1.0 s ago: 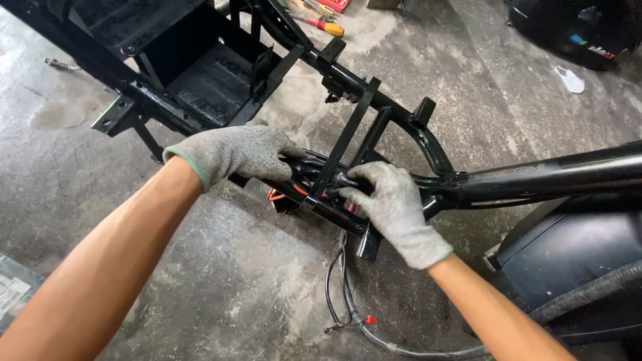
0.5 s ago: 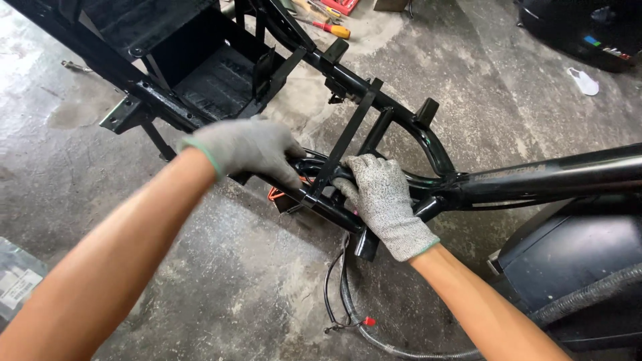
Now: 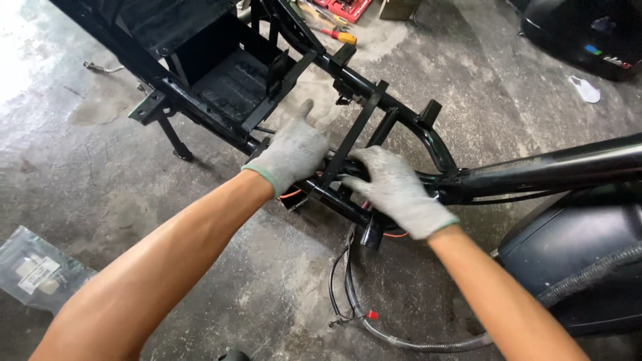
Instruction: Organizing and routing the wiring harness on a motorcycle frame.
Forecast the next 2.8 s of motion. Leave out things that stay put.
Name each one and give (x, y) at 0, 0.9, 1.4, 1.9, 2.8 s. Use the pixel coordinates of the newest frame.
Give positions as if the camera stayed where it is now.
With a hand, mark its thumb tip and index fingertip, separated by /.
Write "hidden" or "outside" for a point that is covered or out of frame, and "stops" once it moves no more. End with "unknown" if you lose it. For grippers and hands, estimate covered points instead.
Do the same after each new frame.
black wiring harness with orange wires: (331, 175) (328, 178) (337, 186) (340, 200) (343, 185)
left hand: (315, 152)/(312, 147) (310, 191)/(313, 178) (302, 177)/(304, 175) (301, 202)/(308, 190) (291, 175)/(289, 171)
right hand: (346, 179)/(354, 156) (356, 190)/(360, 170) (424, 274)/(430, 260) (387, 228)/(387, 213) (430, 221)/(429, 224)

